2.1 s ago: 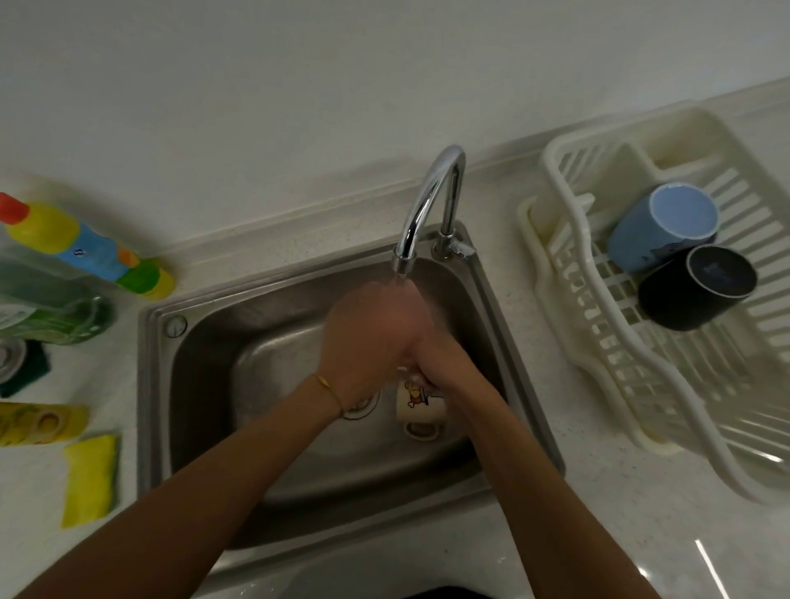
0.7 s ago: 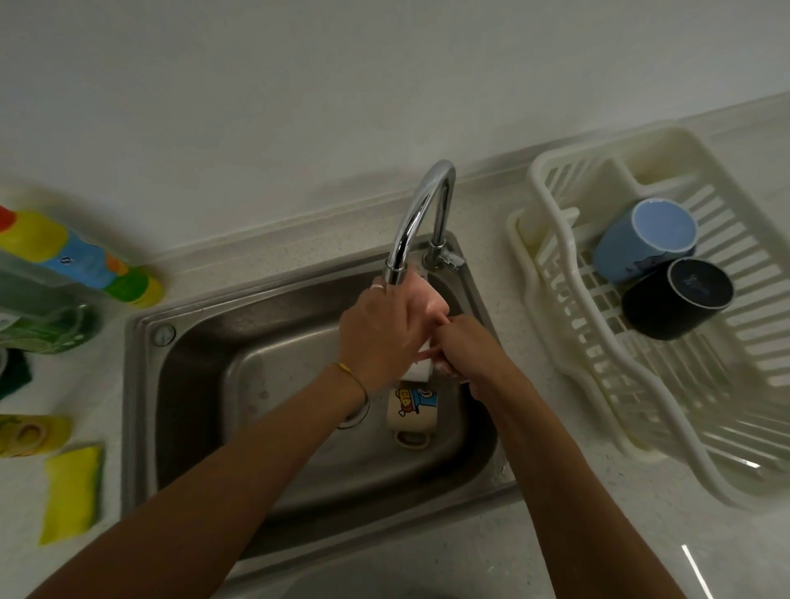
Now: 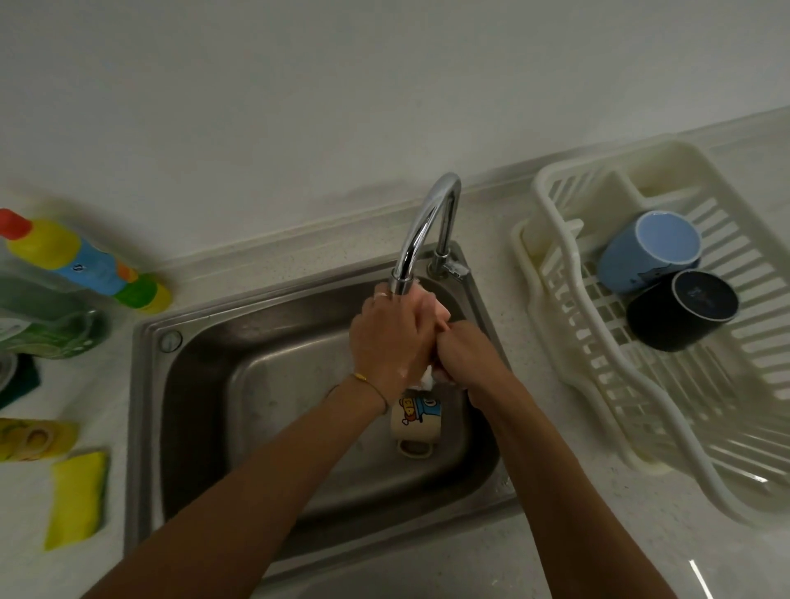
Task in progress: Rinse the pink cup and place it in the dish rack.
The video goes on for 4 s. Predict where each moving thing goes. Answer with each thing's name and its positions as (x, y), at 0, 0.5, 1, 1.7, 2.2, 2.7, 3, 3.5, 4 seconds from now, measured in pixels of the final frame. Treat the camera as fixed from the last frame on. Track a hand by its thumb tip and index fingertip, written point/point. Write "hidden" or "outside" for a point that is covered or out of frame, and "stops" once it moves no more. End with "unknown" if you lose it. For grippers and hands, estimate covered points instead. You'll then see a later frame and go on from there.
pink cup with cartoon print: (426, 315) (406, 334) (397, 306) (416, 324) (415, 320) (412, 322) (416, 311) (424, 320) (422, 326)
left hand: (430, 295)/(415, 300) (413, 307)/(417, 324) (424, 287)/(394, 267) (406, 272)/(406, 284) (386, 249)/(403, 288) (387, 256)/(409, 280) (391, 251)/(414, 267) (423, 274)/(431, 282) (398, 271)/(415, 286)
right hand: (437, 347)/(431, 355) (450, 351)/(437, 354) (415, 316)/(417, 291) (429, 292)/(407, 310) (432, 289)/(400, 307) (429, 289)/(396, 312) (392, 297)/(422, 281) (428, 297)/(400, 305) (432, 306)/(402, 310)

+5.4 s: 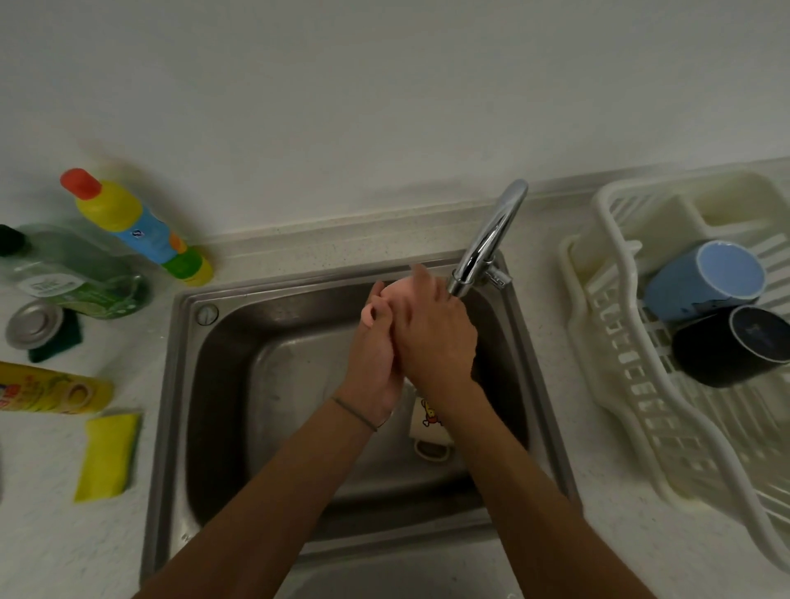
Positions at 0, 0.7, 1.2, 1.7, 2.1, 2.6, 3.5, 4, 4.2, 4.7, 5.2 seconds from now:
pink cup with cartoon print: (399, 303) (408, 315) (423, 323) (432, 316) (424, 302) (428, 326) (417, 306) (412, 296) (421, 306) (424, 310) (412, 302)
left hand: (385, 296)/(392, 282) (384, 299)/(391, 283) (371, 298)/(395, 294) (407, 297)/(405, 287) (423, 276)/(423, 282) (412, 281)/(413, 288) (423, 282)/(415, 293) (407, 279)/(415, 289) (408, 280)/(421, 289) (430, 281)/(418, 291) (415, 289)/(418, 293)
right hand: (398, 293)/(417, 273) (409, 294)/(432, 281) (429, 290)/(416, 298) (421, 290)/(448, 278) (433, 287)/(429, 299) (437, 286)/(433, 305) (432, 268)/(426, 281) (423, 288)/(424, 307) (436, 280)/(433, 295) (441, 276)/(438, 283) (428, 283)/(417, 304)

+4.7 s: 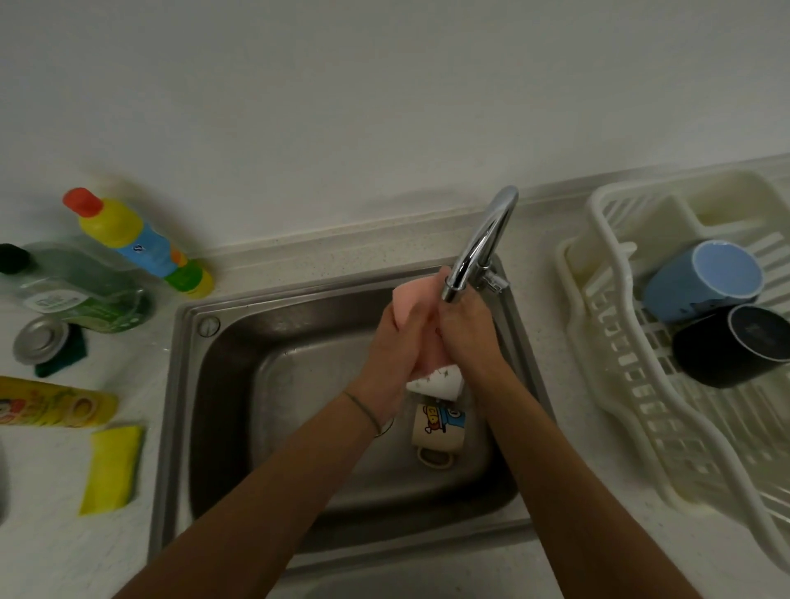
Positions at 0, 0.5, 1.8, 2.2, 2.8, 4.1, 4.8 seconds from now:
pink cup with cartoon print: (421, 317) (409, 309) hidden hidden (396, 348) (431, 317) (444, 314)
left hand: (426, 289)/(416, 298) (410, 296)/(415, 300) unknown
right hand: (437, 283)/(433, 290) (423, 290)/(413, 312) unknown

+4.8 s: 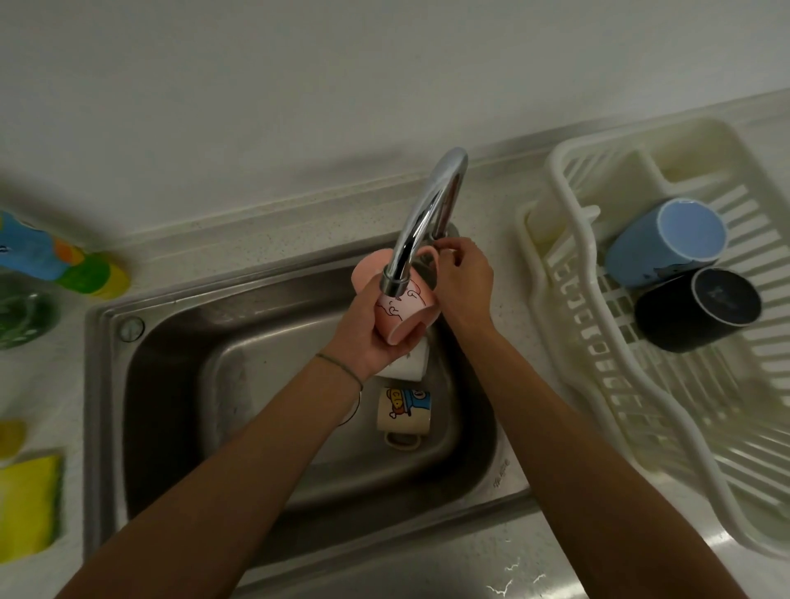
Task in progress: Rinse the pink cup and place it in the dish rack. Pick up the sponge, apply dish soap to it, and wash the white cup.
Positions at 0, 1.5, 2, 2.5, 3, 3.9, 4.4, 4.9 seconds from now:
pink cup with cartoon print: (396, 299) (597, 331) (704, 331) (690, 346) (686, 339) (716, 346) stops
left hand: (395, 276)/(408, 289) (706, 477)/(640, 349) outside outside/(753, 347) outside/(756, 338) (646, 380)/(627, 315) (262, 419)/(244, 361) (1, 522)/(7, 472)
right hand: (449, 251)/(437, 245) (663, 423)/(667, 403) outside outside (784, 373)/(769, 362) (678, 346)/(658, 323) (306, 395)/(305, 393) (64, 486)/(54, 470)

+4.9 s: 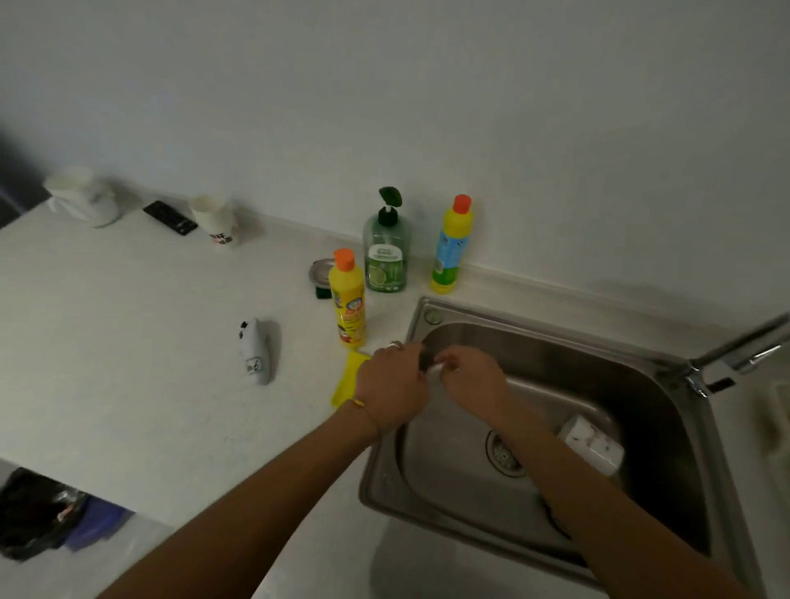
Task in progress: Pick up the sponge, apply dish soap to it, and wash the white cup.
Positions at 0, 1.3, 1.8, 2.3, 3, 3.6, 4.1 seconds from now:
yellow sponge: (349, 378) (428, 300) (399, 236) (402, 226) (433, 270) (548, 407) (629, 453)
left hand: (420, 373)/(420, 350) (427, 281)/(435, 283) (381, 227)/(397, 223) (369, 213)/(395, 209) (424, 253)/(434, 258) (544, 376)/(548, 383) (588, 434)/(576, 432)
right hand: (444, 376)/(432, 365) (449, 258)/(432, 243) (421, 204)/(390, 190) (427, 195)/(392, 196) (451, 249)/(443, 249) (575, 393)/(550, 400) (650, 444)/(632, 443)

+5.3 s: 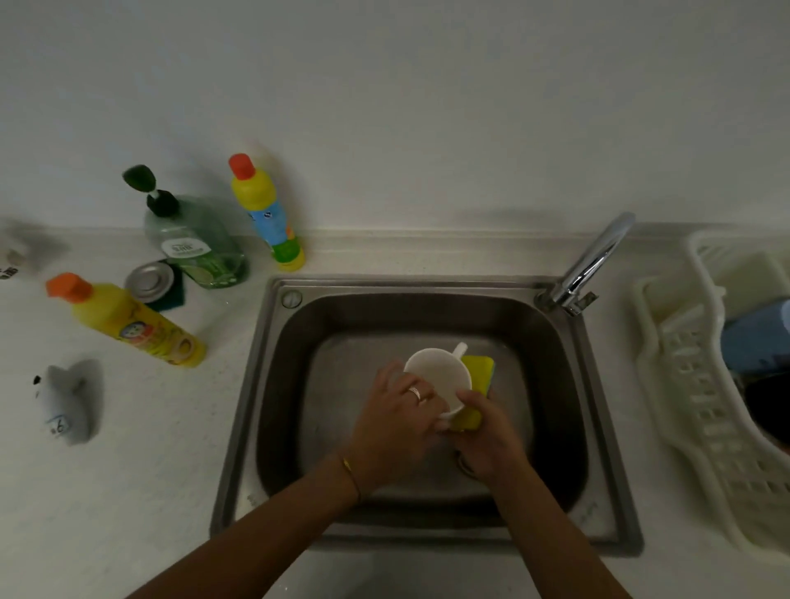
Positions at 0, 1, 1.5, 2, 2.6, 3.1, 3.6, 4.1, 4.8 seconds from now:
yellow sponge: (474, 389) (364, 377) (357, 405) (351, 430) (356, 438) (354, 440) (352, 443) (351, 445) hidden
white cup with pink print: (437, 379) (372, 388) (379, 386) (379, 385) (383, 384) (382, 387) (370, 403) (371, 377) (362, 388)
left hand: (445, 417)/(441, 402) (340, 371)/(358, 368) (361, 375)/(351, 347) (363, 376)/(352, 352) (368, 379)/(352, 350) (369, 389)/(352, 354) (357, 392)/(348, 361) (357, 378)/(349, 348) (349, 386)/(339, 350)
right hand: (453, 394)/(451, 379) (377, 394)/(372, 358) (364, 436)/(344, 404) (346, 450)/(327, 418) (356, 456)/(342, 418) (369, 463)/(350, 421) (372, 465)/(350, 428) (350, 437)/(336, 414) (355, 459)/(340, 420)

